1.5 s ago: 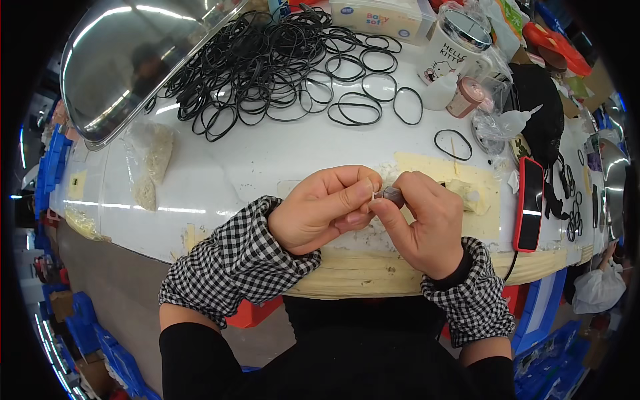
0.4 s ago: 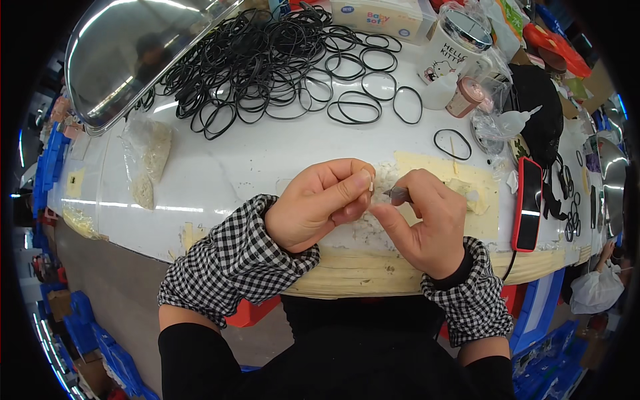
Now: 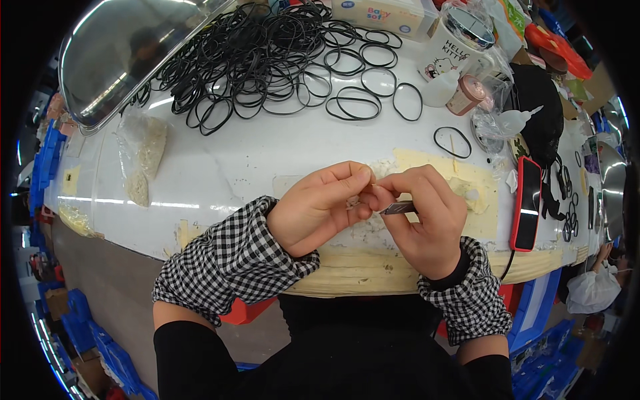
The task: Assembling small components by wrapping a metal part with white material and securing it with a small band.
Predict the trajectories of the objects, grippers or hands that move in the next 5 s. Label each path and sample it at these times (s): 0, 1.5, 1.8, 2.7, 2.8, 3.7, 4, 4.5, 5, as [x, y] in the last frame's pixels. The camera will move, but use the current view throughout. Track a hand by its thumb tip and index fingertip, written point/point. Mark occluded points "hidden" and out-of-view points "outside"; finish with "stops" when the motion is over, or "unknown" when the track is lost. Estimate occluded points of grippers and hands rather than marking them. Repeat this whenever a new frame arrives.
small metal blade tool: [399, 208] [417, 205] [417, 207] [392, 189] [392, 189] [393, 193] [393, 195] [391, 202] [378, 204]
left hand: [364, 166]/[376, 184] [369, 176]/[380, 185] [368, 174]/[379, 187] [365, 179]/[379, 194] [365, 180]/[379, 193] [366, 182]/[378, 193] [367, 183]/[377, 194] [366, 177]/[372, 190] [344, 153]/[344, 163]
right hand: [389, 199]/[387, 182] [398, 192]/[389, 172] [394, 190]/[385, 171] [370, 200]/[399, 199] [370, 200]/[399, 200] unknown

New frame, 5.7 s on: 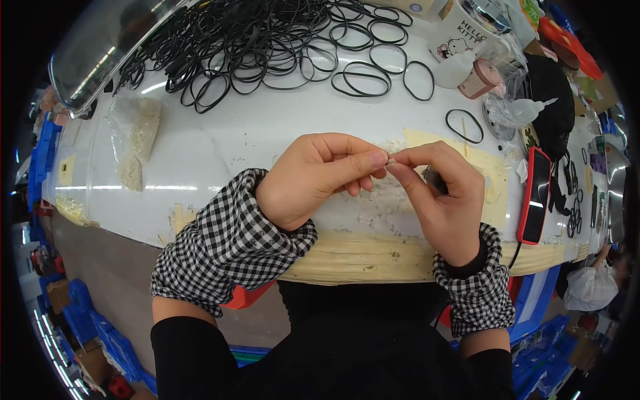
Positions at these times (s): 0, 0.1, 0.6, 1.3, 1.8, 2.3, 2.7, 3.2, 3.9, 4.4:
small metal blade tool: [434, 179] [437, 182] [438, 189] [441, 190] [439, 182] [435, 183] [428, 176] [410, 169] [409, 174] [408, 176]
tiny white plastic piece: [390, 159] [390, 159] [390, 162] [389, 159] [391, 159] [389, 159] [382, 145] [389, 163] stops
right hand: [407, 176]/[401, 160] [411, 177]/[401, 158] [410, 179]/[396, 153] [410, 179]/[397, 152] [403, 174]/[406, 161] [406, 178]/[407, 164] [400, 175]/[405, 152] [386, 176]/[419, 178] [385, 179]/[419, 187] [385, 182]/[416, 188]

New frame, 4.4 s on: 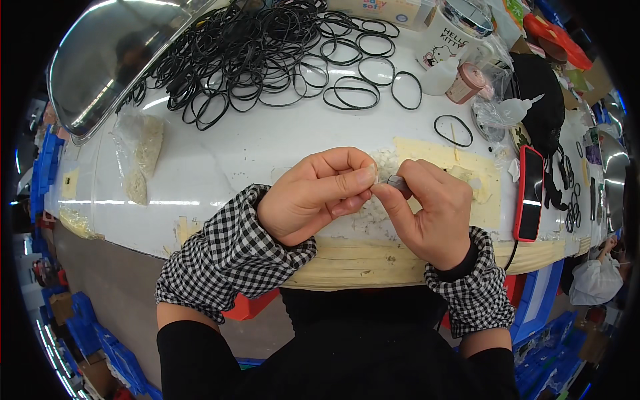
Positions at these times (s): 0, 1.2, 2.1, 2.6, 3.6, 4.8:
small metal blade tool: [396, 183] hidden [398, 182] [397, 185] [422, 187] [425, 183]

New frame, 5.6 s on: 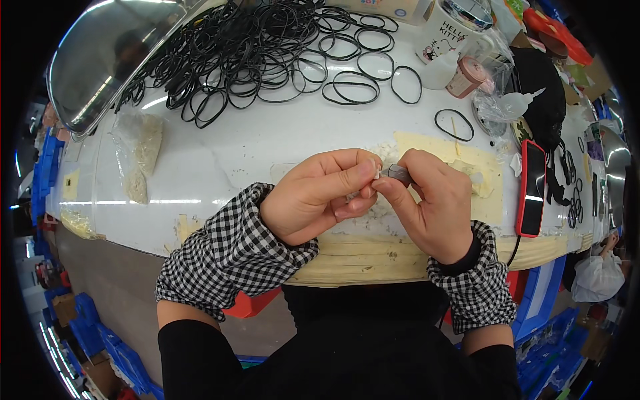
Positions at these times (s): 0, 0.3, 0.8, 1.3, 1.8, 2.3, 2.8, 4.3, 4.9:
small metal blade tool: [397, 173] [396, 175] [397, 177] [397, 178] [393, 181] [393, 167] [398, 182] [300, 78] [251, 105]
clear plastic zip bag: [493, 95] [493, 95] [493, 95] [493, 95] [493, 95] [493, 95] [493, 95] [303, 126] [267, 130]
left hand: [367, 159]/[376, 182] [367, 163]/[376, 185] [367, 161]/[376, 186] [368, 160]/[364, 185] [364, 157]/[366, 178] [351, 144]/[354, 155] [342, 141]/[349, 143] [254, 118]/[276, 117] [242, 128]/[255, 131]
right hand: [373, 184]/[406, 186] [374, 185]/[407, 187] [373, 186]/[407, 189] [373, 186]/[411, 190] [371, 191]/[406, 195] [375, 180]/[401, 173] [396, 183]/[397, 174] [293, 116]/[302, 111] [270, 116]/[276, 105]

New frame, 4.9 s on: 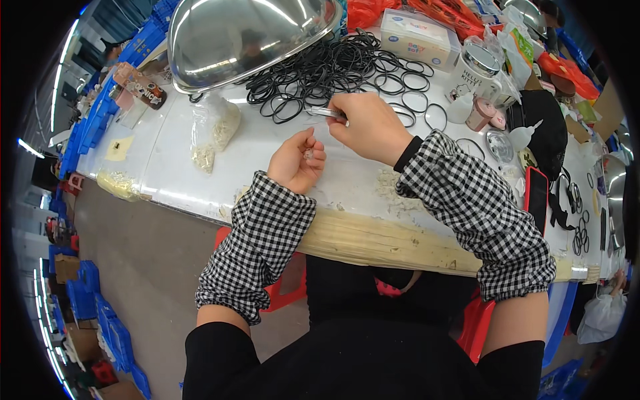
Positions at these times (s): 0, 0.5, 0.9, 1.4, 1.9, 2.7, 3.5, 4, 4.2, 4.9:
small metal blade tool: [325, 112] [325, 102] [335, 93] [438, 108] [457, 184] [468, 203] [462, 206] [458, 164] [446, 181] [460, 171]
clear plastic zip bag: [330, 135] [324, 132] [329, 120] [307, 107] [324, 128] [333, 143] stops
tiny white plastic piece: hidden hidden hidden hidden hidden hidden hidden [431, 152] [422, 161] [427, 167]
left hand: [310, 130]/[319, 135] [266, 90]/[310, 116] [286, 73]/[322, 93] [296, 93]/[298, 76] [346, 154]/[337, 141] [388, 161]/[389, 152] [393, 156]/[391, 149] [422, 149]/[414, 128] [416, 156]/[410, 141] [418, 161]/[423, 165]
right hand: [337, 123]/[342, 116] [326, 123]/[331, 122] [333, 109]/[338, 110] [413, 116]/[419, 126] [437, 186]/[445, 190] [447, 207]/[454, 210] [441, 209]/[448, 212] [439, 164]/[440, 150] [440, 176]/[432, 156] [431, 174]/[433, 174]

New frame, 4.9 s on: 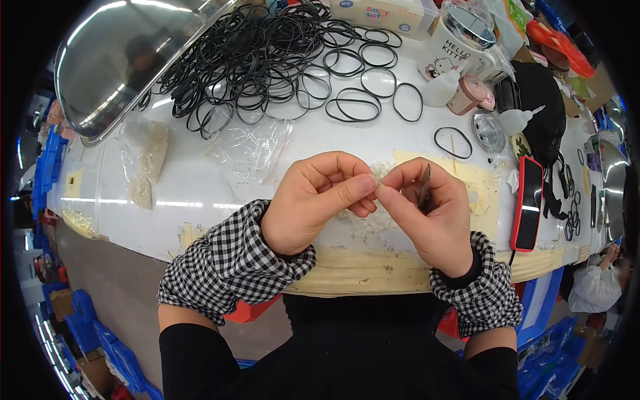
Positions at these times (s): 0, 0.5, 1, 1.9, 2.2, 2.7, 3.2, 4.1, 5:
small metal blade tool: [425, 187] [427, 181] [423, 197] [393, 190] [392, 192] [392, 192] [391, 192] [392, 196] [409, 198]
tiny white plastic piece: [378, 184] [368, 172] [372, 175] [373, 190] [372, 191] [373, 191] [373, 192] [373, 192] hidden
left hand: [364, 179]/[372, 180] [351, 166]/[369, 178] [359, 170]/[371, 181] [364, 176]/[377, 196] [364, 176]/[372, 198] [366, 178]/[373, 198] [366, 180]/[371, 199] [367, 177]/[364, 197] [345, 158]/[353, 163]
right hand: [383, 194]/[387, 191] [394, 184]/[384, 175] [387, 194]/[380, 175] [370, 202]/[406, 196] [379, 199]/[410, 200] [378, 198]/[410, 199] [378, 199]/[412, 200] [372, 205]/[407, 209] [383, 199]/[385, 190]

